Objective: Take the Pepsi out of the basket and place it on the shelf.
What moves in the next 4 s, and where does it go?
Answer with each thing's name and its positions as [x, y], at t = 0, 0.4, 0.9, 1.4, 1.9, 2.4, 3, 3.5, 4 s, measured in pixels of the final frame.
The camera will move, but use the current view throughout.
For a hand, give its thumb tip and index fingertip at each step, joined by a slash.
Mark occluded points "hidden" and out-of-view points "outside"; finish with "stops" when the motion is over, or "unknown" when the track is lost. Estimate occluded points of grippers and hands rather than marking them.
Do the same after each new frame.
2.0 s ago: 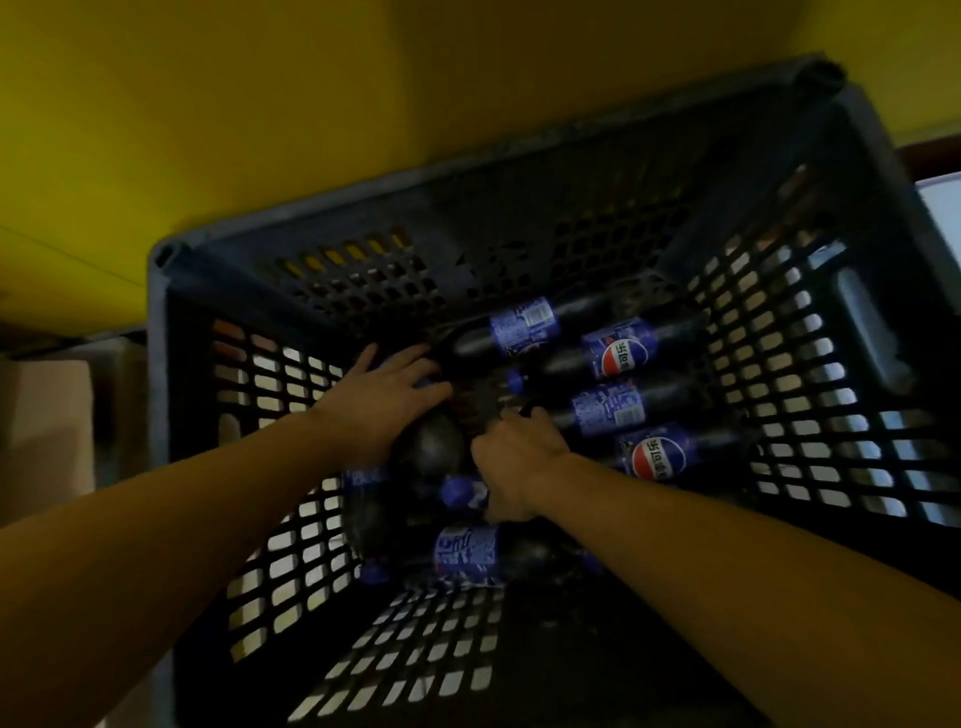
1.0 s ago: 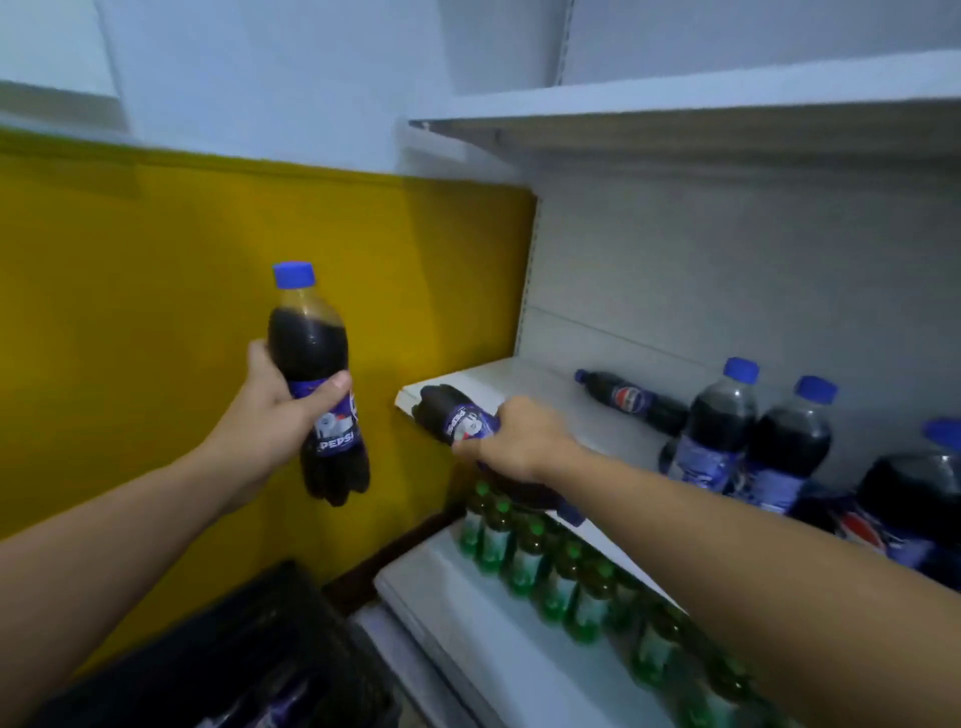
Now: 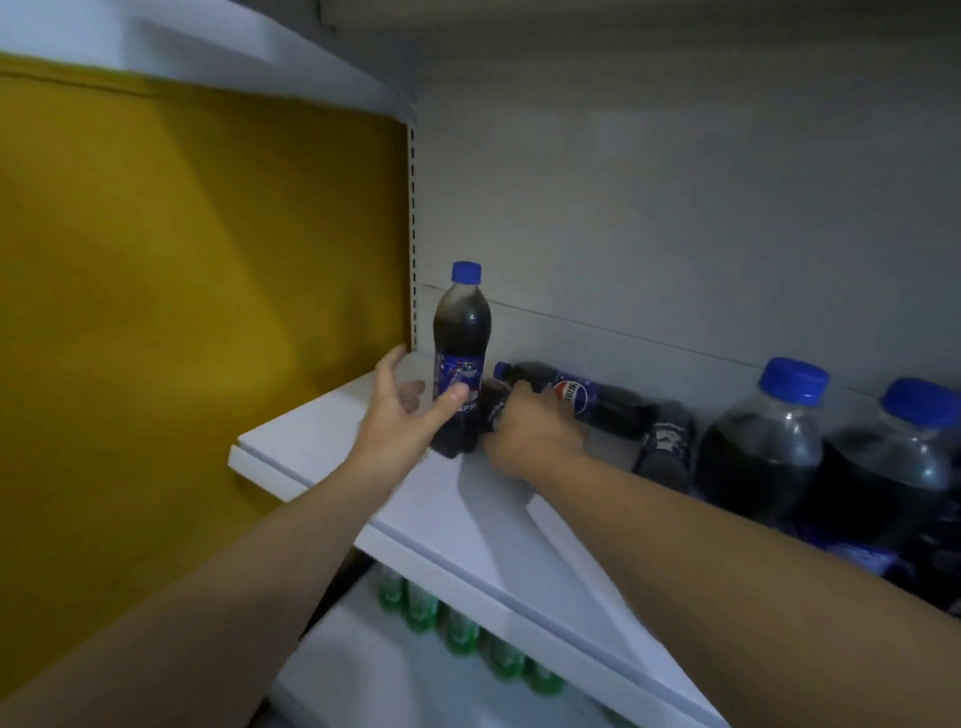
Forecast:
Pepsi bottle: [508, 416] [574, 463] stops
left hand: [468, 382]/[412, 342] outside/[53, 516] unknown
right hand: [492, 439]/[515, 405] [324, 661]/[327, 544] unknown

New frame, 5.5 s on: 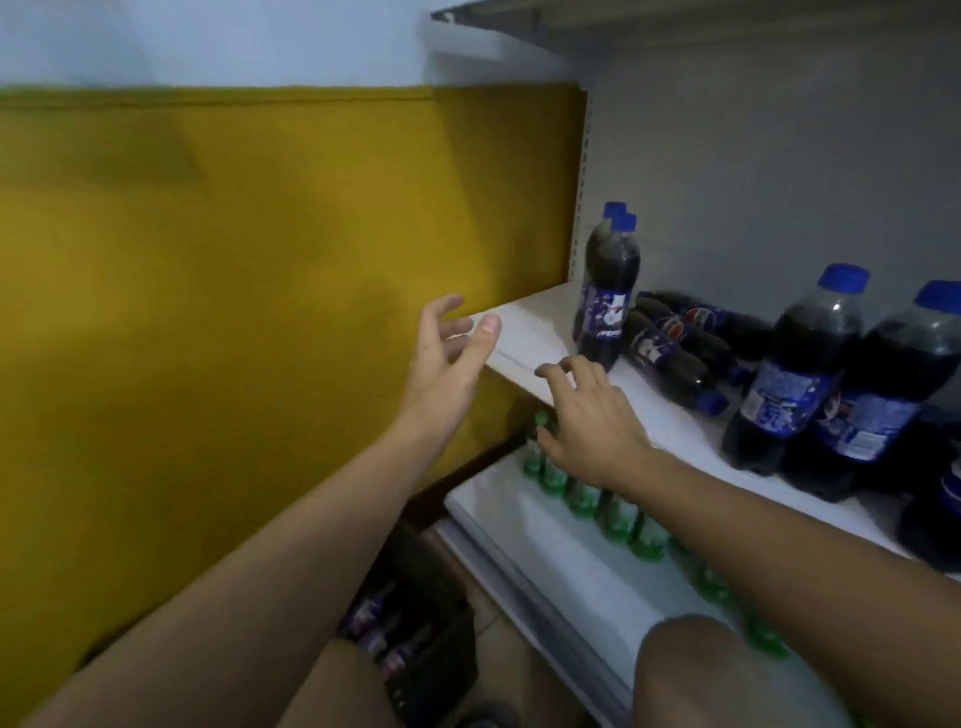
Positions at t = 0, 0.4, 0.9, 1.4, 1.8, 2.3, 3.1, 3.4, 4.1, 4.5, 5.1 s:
Pepsi bottle: [381, 673] [381, 673] [381, 673] [381, 673] [373, 678] [346, 612] [358, 488] [508, 423] [666, 324] [665, 309] [663, 290]
Pepsi bottle: outside outside outside outside outside outside [278, 550] [343, 416] [539, 344] [553, 341] [557, 330]
left hand: [490, 318]/[467, 297] [191, 463]/[183, 443] [219, 562]/[217, 560] [331, 715]/[327, 711] [335, 678]/[335, 692] [413, 700]/[400, 678] [289, 502]/[300, 533] [368, 351]/[377, 389] [550, 316]/[530, 322] [564, 322]/[540, 320] [546, 306]/[527, 320]
right hand: [536, 428]/[543, 369] [313, 561]/[302, 492] [299, 611]/[288, 566] [374, 648]/[366, 622] [390, 686]/[370, 656] [344, 645]/[356, 604] [373, 522]/[368, 470] [508, 464]/[511, 397] [636, 319]/[696, 304] [652, 322]/[671, 304] [631, 333]/[670, 297]

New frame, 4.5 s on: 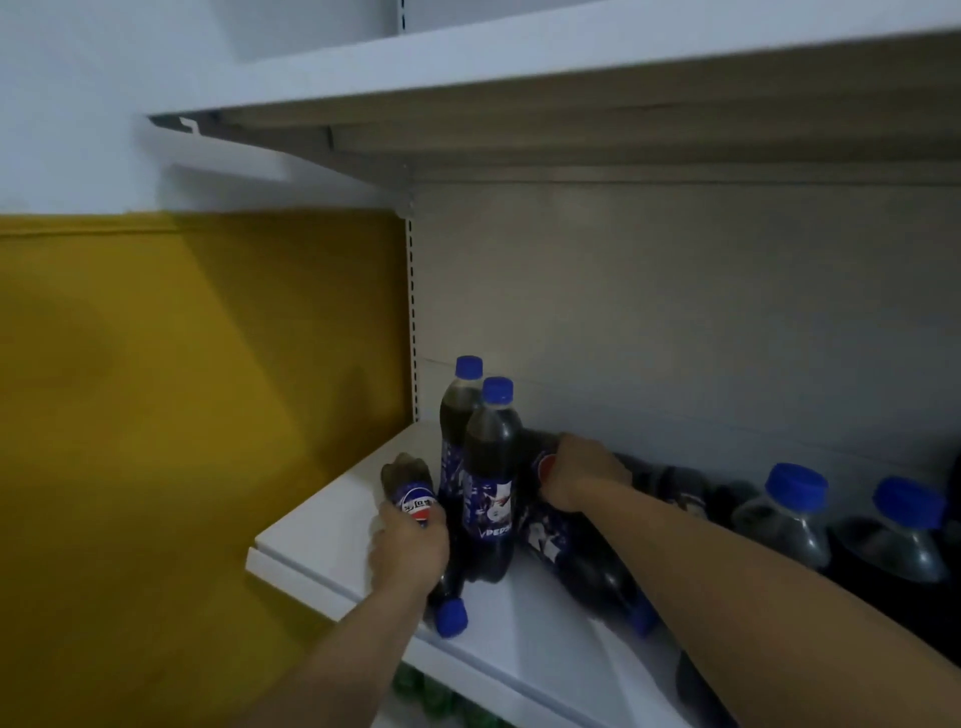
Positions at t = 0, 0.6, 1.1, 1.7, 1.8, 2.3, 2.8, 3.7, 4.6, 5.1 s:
Pepsi bottle: [560, 477] [561, 476] [583, 499] stops
Pepsi bottle: outside outside outside outside outside outside outside outside [367, 522] [368, 524]
Pepsi bottle: outside outside outside outside outside outside outside outside [561, 414] [572, 436]
left hand: [436, 508]/[402, 504] [413, 513]/[384, 526] unknown
right hand: [547, 492]/[559, 459] [537, 538]/[568, 471] outside outside outside outside outside outside [552, 432]/[594, 392] [560, 467]/[601, 423]

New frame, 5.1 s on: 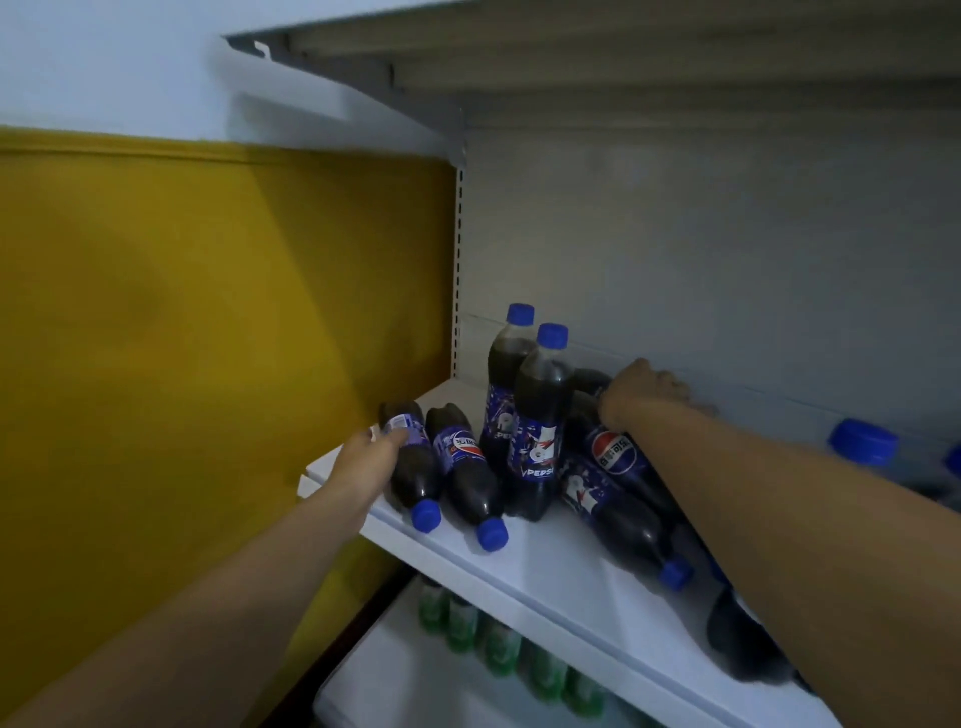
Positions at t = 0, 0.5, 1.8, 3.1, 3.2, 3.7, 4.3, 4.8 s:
Pepsi bottle: [616, 393] [659, 428] stops
Pepsi bottle: hidden hidden outside [582, 623] [603, 580] [597, 469] [587, 474] [587, 474]
left hand: [406, 426]/[381, 426] outside/[37, 417] outside [743, 724]/[591, 601] [777, 640]/[607, 514] [662, 458]/[592, 389] outside unknown
right hand: [602, 423]/[646, 383] [506, 524]/[516, 422] outside outside/[660, 654] outside/[644, 602] [586, 644]/[614, 534] outside unknown

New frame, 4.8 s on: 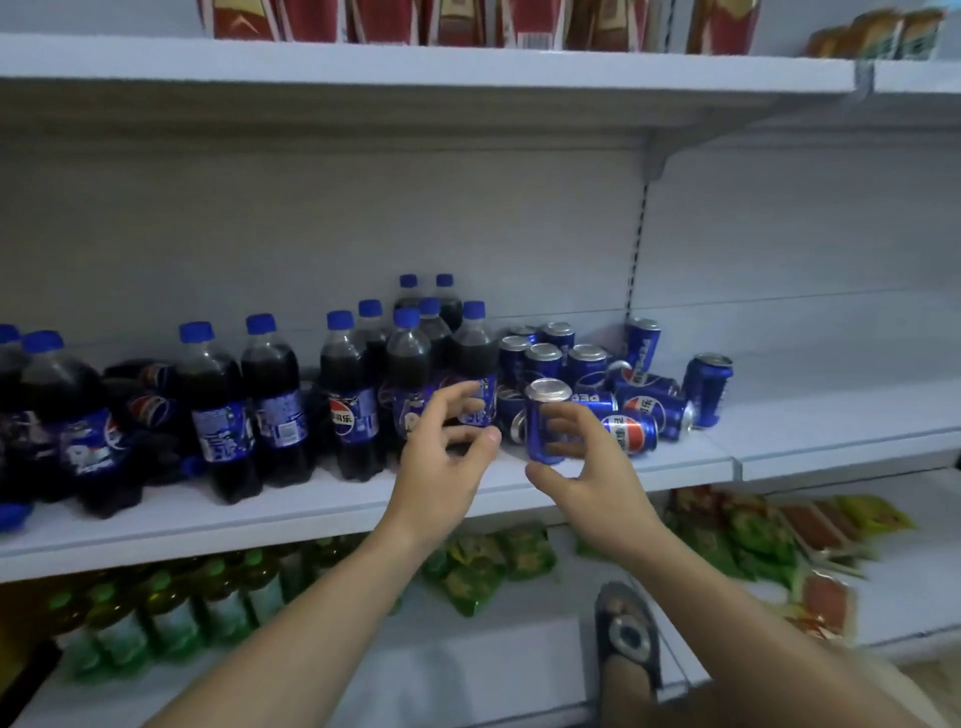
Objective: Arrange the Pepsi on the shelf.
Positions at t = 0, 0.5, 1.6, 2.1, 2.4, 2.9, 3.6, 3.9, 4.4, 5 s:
Pepsi bottle: [218, 414] [218, 414] [218, 414] [218, 414] [218, 414] [218, 414] [193, 391] [176, 385] [183, 380] [237, 364]
Pepsi bottle: [276, 402] [276, 402] [276, 402] [276, 402] [276, 402] [276, 402] [232, 392] [209, 393] [217, 395] [216, 402]
Pepsi bottle: [351, 398] [351, 398] [361, 387] [343, 388] [337, 386] [331, 385] [282, 394] [260, 397] [265, 395] [258, 402]
Pepsi bottle: [411, 387] [411, 387] [416, 390] [392, 392] [384, 391] [376, 396] [332, 392] [313, 388] [317, 384] [303, 382]
Pepsi bottle: [475, 368] [475, 368] [480, 380] [444, 391] [437, 391] [426, 391] [382, 389] [357, 385] [360, 388] [340, 391]
Pepsi bottle: [375, 348] [375, 348] [375, 348] [364, 333] [360, 330] [355, 327] [315, 329] [314, 326] [317, 325] [306, 320]
Pepsi bottle: [435, 342] [435, 342] [435, 342] [414, 341] [408, 338] [401, 334] [358, 333] [357, 327] [357, 328] [368, 339]
left hand: [494, 430]/[483, 386] [503, 343]/[498, 310] [431, 415]/[335, 369] [426, 444]/[320, 391] [418, 440]/[316, 389] [366, 444]/[230, 403] [335, 441]/[203, 400] [315, 443]/[187, 400] [320, 441]/[195, 399] [471, 371]/[404, 304]
right hand: [525, 466]/[539, 409] [515, 369]/[520, 333] [458, 404]/[476, 358] [418, 453]/[426, 403] [408, 448]/[421, 400] [392, 444]/[418, 394] [345, 436]/[380, 387] [321, 431]/[370, 377] [321, 441]/[376, 378] [482, 365]/[517, 302]

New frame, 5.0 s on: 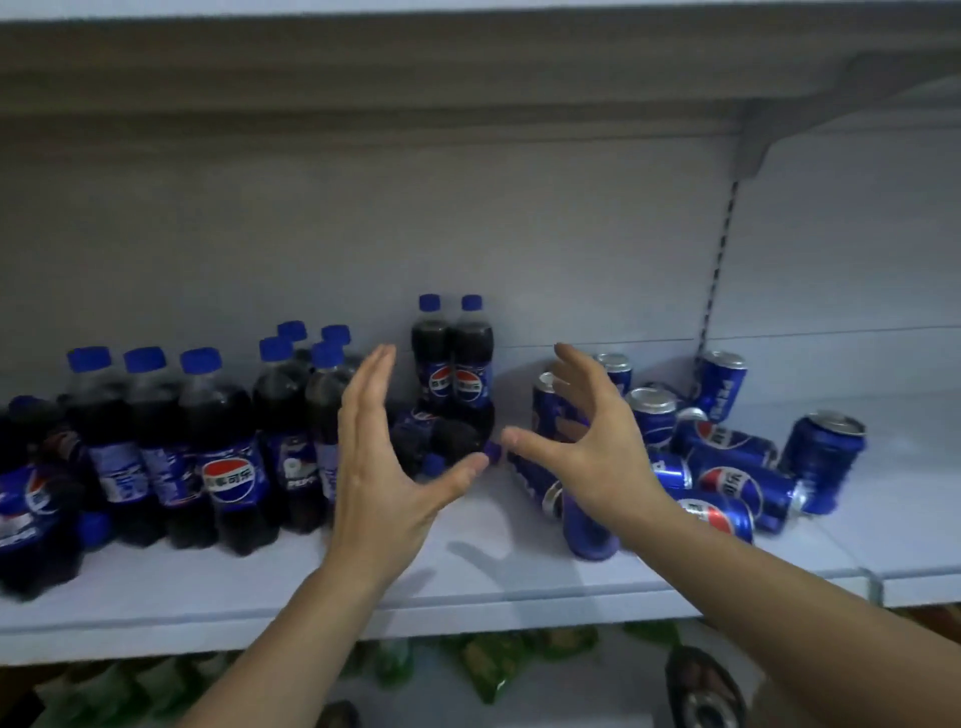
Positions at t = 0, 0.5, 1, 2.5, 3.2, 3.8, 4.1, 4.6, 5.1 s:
blue Pepsi can: hidden hidden [663, 390] [533, 295] [523, 342] [477, 415] [474, 440] [484, 434] [484, 434]
blue Pepsi can: [611, 374] [611, 374] [611, 374] [611, 374] [615, 380] [581, 298] [550, 319] [512, 321] [539, 307]
left hand: [482, 451]/[393, 348] [596, 369]/[547, 304] [588, 374]/[579, 335] [558, 338]/[528, 296] [544, 360]/[518, 334] [496, 442]/[471, 399] [499, 473]/[470, 419] [515, 373]/[478, 309] [562, 357]/[533, 292]
right hand: [503, 435]/[558, 342] [628, 370]/[655, 324] [657, 401]/[667, 397] [533, 299]/[532, 257] [603, 391]/[599, 354] [595, 283]/[598, 277] [570, 309]/[560, 318] [510, 349]/[505, 324] [520, 306]/[527, 274]

